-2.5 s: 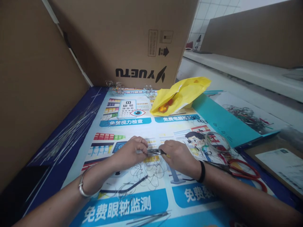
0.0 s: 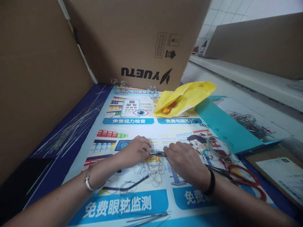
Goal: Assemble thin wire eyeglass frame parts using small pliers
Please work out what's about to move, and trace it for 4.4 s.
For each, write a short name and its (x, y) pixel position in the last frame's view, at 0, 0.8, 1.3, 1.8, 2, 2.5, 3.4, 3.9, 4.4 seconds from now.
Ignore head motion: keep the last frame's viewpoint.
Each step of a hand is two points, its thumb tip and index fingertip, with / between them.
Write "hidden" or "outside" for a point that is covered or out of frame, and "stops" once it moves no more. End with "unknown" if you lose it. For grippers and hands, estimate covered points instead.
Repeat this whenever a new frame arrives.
small pliers with yellow-black handles: (162, 154) (164, 154) (163, 154) (163, 154) (162, 155) (162, 155) (163, 154) (163, 152) (174, 145)
thin wire frame piece: (150, 157) (149, 155) (149, 157) (149, 158) (148, 159) (148, 160) (150, 152) (153, 152) (153, 148)
left hand: (146, 154)/(149, 158) (150, 152)/(147, 158) (151, 153)/(146, 160) (149, 155)/(147, 162) (149, 155)/(147, 162) (148, 155)/(147, 162) (151, 159)/(153, 153) (156, 153)/(152, 159) (150, 145)/(147, 152)
right hand: (168, 153)/(168, 155) (164, 155)/(167, 158) (167, 156)/(166, 155) (168, 151)/(167, 153) (167, 152)/(166, 153) (168, 152)/(167, 155) (170, 152)/(169, 155) (169, 149)/(168, 150) (170, 149)/(174, 150)

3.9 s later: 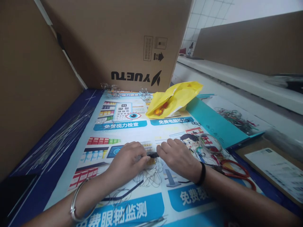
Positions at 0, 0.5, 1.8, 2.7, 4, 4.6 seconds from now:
small pliers with yellow-black handles: (157, 154) (167, 146) (160, 153) (160, 153) (160, 153) (159, 156)
thin wire frame piece: (146, 156) (145, 151) (152, 157) (152, 155) (151, 156) (152, 158)
left hand: (148, 156)/(145, 162) (142, 148)/(139, 156) (150, 157)/(148, 164) (148, 154)/(148, 159) (146, 154)/(147, 157) (148, 157)/(149, 159)
right hand: (162, 151)/(161, 152) (163, 150)/(167, 151) (159, 158)/(156, 160) (158, 158)/(162, 160) stops

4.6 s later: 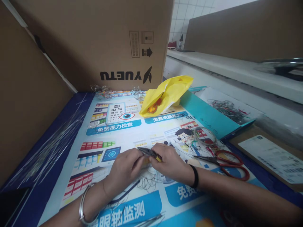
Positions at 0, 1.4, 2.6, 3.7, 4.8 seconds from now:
thin wire frame piece: (146, 158) (142, 158) (143, 158) (139, 156) (139, 155)
left hand: (142, 157)/(143, 159) (145, 158)/(147, 158) (141, 159)/(145, 160) (134, 155)/(136, 155) (135, 155)/(136, 155)
right hand: (153, 157)/(156, 160) (151, 156)/(155, 159) (150, 157)/(152, 159) (162, 151)/(160, 151) (160, 150)/(159, 152)

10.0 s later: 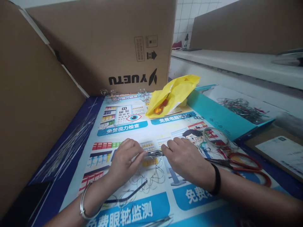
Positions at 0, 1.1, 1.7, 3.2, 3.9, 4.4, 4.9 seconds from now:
thin wire frame piece: (146, 154) (147, 155) (148, 155) (150, 157) (150, 159) (149, 157) (150, 159)
left hand: (144, 152)/(145, 156) (145, 154)/(144, 160) (145, 154)/(145, 160) (146, 157)/(148, 160) stops
right hand: (168, 151)/(166, 152) (168, 155)/(165, 153) (167, 156)/(165, 154) (170, 156)/(169, 157) (170, 157)/(169, 158) (173, 150)/(172, 152) (173, 157)/(171, 158)

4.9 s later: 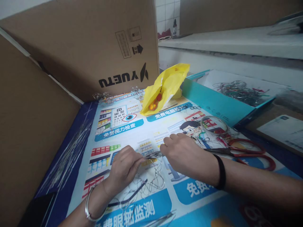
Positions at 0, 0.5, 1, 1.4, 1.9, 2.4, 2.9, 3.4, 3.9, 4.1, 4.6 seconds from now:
small pliers with yellow-black handles: (159, 154) (159, 155) (157, 156) (157, 155) (157, 155) (161, 146) (163, 140) (161, 139) (144, 145) (144, 145) hidden
thin wire frame piece: (145, 159) (146, 159) (147, 160) (147, 160) (147, 160) (140, 156) (142, 154) (139, 148) (137, 148) (134, 149) (132, 151)
left hand: (143, 158)/(144, 161) (142, 158)/(144, 161) (144, 160)/(145, 162) (143, 160)/(144, 162) (143, 160)/(143, 163) (137, 158)/(138, 158) (138, 155)/(139, 156) (136, 151)/(136, 152) (133, 149)/(135, 148) (128, 145)/(133, 146) (123, 151)/(127, 150)
right hand: (170, 153)/(169, 154) (169, 154)/(168, 155) (166, 154)/(166, 157) (167, 154)/(166, 157) (166, 156)/(165, 157) (167, 146)/(168, 146) (163, 143)/(167, 141) (157, 142)/(158, 140) (139, 146)/(139, 148) (139, 146)/(138, 148) (139, 143)/(141, 145)

